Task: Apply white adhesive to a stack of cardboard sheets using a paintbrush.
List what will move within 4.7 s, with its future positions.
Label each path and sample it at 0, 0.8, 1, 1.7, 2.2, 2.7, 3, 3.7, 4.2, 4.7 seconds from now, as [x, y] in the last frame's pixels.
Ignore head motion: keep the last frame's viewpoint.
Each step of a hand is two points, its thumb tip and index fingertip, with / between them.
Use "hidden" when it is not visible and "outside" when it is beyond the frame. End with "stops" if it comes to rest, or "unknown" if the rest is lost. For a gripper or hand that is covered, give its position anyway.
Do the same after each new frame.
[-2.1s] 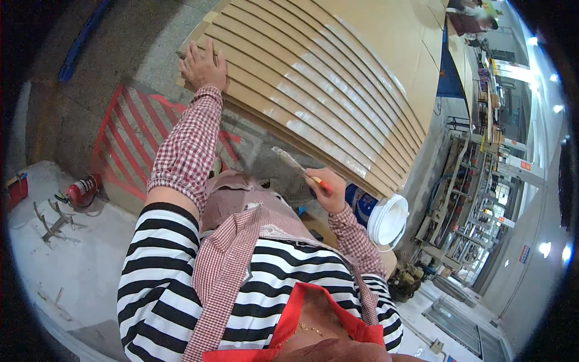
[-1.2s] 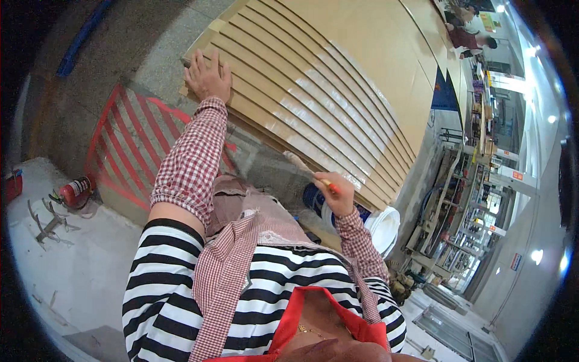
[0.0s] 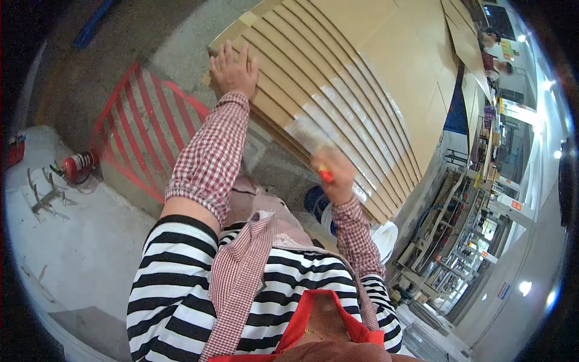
paintbrush with orange-tipped handle: [316, 149] [368, 126] [382, 84] [347, 154] [361, 162] [350, 170] [377, 180] [380, 223] [414, 203] [383, 221]
left hand: [254, 60]/[247, 44] [253, 62]/[246, 45] [252, 61]/[245, 45] [251, 61]/[244, 45] [251, 61]/[244, 45] [249, 62]/[242, 47] [249, 62]/[242, 47] [242, 61]/[236, 46] [237, 61]/[231, 47] [237, 64]/[230, 49]
right hand: [324, 164]/[326, 153] [366, 128]/[367, 123] [379, 93]/[380, 89] [341, 164]/[339, 158] [360, 164]/[360, 158] [340, 180]/[339, 173] [364, 186]/[367, 180] [353, 219]/[356, 213] [412, 204]/[409, 203] [375, 217]/[370, 220]

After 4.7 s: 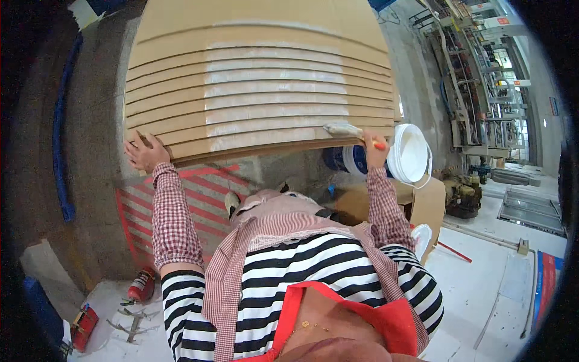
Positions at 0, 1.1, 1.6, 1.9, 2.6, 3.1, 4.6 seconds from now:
paintbrush with orange-tipped handle: [354, 134] [348, 142] [286, 84] [423, 181] [415, 266] [419, 240] hidden
stack of cardboard sheets: [267, 59] [267, 59] [267, 59] [267, 59] [267, 59] [267, 59] [252, 28]
left hand: [148, 134]/[136, 131] [150, 137]/[136, 135] [144, 142]/[133, 147] [148, 146]/[135, 144] [143, 135]/[135, 134] [121, 104]/[112, 109] [97, 111]/[109, 117]
right hand: [365, 132]/[365, 138] [349, 139]/[346, 138] [256, 90]/[266, 91] [391, 168]/[392, 165] [402, 271]/[402, 272] [377, 110]/[383, 111] [393, 96]/[388, 100]

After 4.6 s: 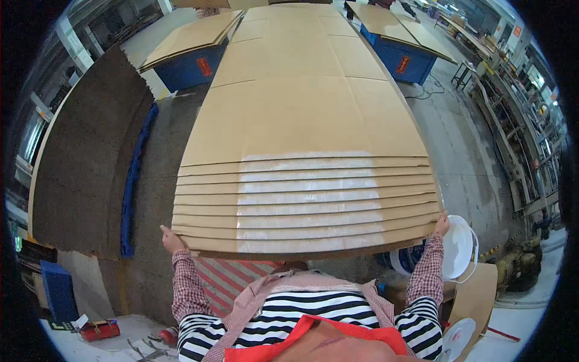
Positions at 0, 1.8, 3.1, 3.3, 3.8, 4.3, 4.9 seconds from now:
stack of cardboard sheets: [303, 158] [307, 180] [302, 190] [303, 192] [306, 200] [304, 191] [305, 186]
left hand: [163, 226]/[175, 231] [171, 221]/[173, 227] [177, 234]/[174, 236] [177, 237]/[173, 239] [170, 237]/[176, 240] [162, 232]/[172, 233] [170, 225]/[173, 232]
right hand: [445, 211]/[441, 213] [437, 214]/[437, 216] [434, 219]/[437, 224] [436, 220]/[442, 227] [449, 221]/[447, 225] [445, 223]/[440, 226] [441, 218]/[440, 221]

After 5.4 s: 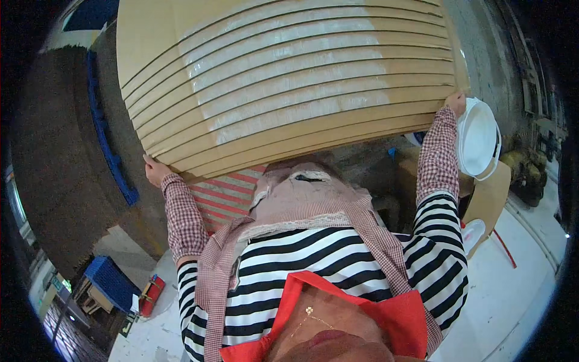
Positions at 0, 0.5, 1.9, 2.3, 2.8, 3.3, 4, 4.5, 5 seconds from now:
stack of cardboard sheets: [285, 59] [279, 45] [282, 62] [281, 47] [280, 36] [273, 39] [275, 45] stops
left hand: [145, 155]/[154, 161] [158, 166]/[158, 169] [149, 162]/[155, 164] [159, 166]/[159, 168] [152, 169]/[163, 168] [140, 174]/[149, 172] [138, 173]/[147, 170] [143, 164]/[149, 166] [161, 168]/[158, 171]
right hand: [460, 90]/[458, 93] [454, 92]/[456, 97] [460, 95]/[457, 101] [450, 96]/[453, 102] [457, 96]/[456, 99] [466, 98]/[460, 98] [460, 92]/[459, 94] [458, 89]/[455, 93] [450, 93]/[452, 101]

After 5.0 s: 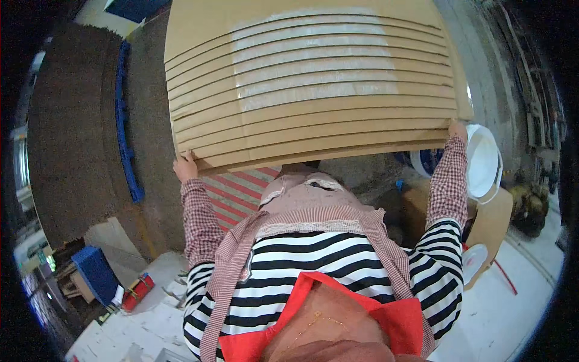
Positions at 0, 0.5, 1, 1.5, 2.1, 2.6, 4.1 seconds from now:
stack of cardboard sheets: [312, 63] [311, 63] [309, 62] [305, 55] [304, 63] [307, 57] [305, 34]
left hand: [185, 152]/[181, 156] [181, 150]/[186, 157] [164, 156]/[177, 154] [169, 132]/[176, 139] [163, 135]/[170, 140] [167, 126]/[171, 134] [179, 128]/[181, 133]
right hand: [453, 118]/[455, 126] [456, 117]/[458, 123] [468, 123]/[463, 123] [451, 101]/[452, 106] [454, 103]/[454, 108] [451, 95]/[449, 100] [447, 97]/[452, 104]

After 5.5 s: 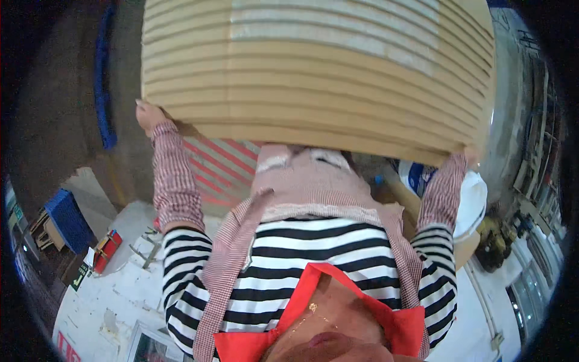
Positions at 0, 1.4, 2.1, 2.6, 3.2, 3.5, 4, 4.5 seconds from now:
stack of cardboard sheets: [326, 54] [333, 45] [330, 30] [334, 6] outside outside outside outside
left hand: [139, 100]/[146, 104] [129, 100]/[144, 92] [140, 89]/[147, 98] [133, 87]/[144, 90] [149, 86]/[150, 93] [154, 84]/[155, 88] [162, 84]/[157, 90] [165, 91]/[161, 102]
right hand: [466, 143]/[467, 148] [483, 145]/[480, 146] [472, 137]/[470, 139] [475, 141]/[473, 142] [472, 133]/[470, 137] [468, 130]/[467, 136] [466, 127]/[465, 130] [458, 129]/[462, 133]

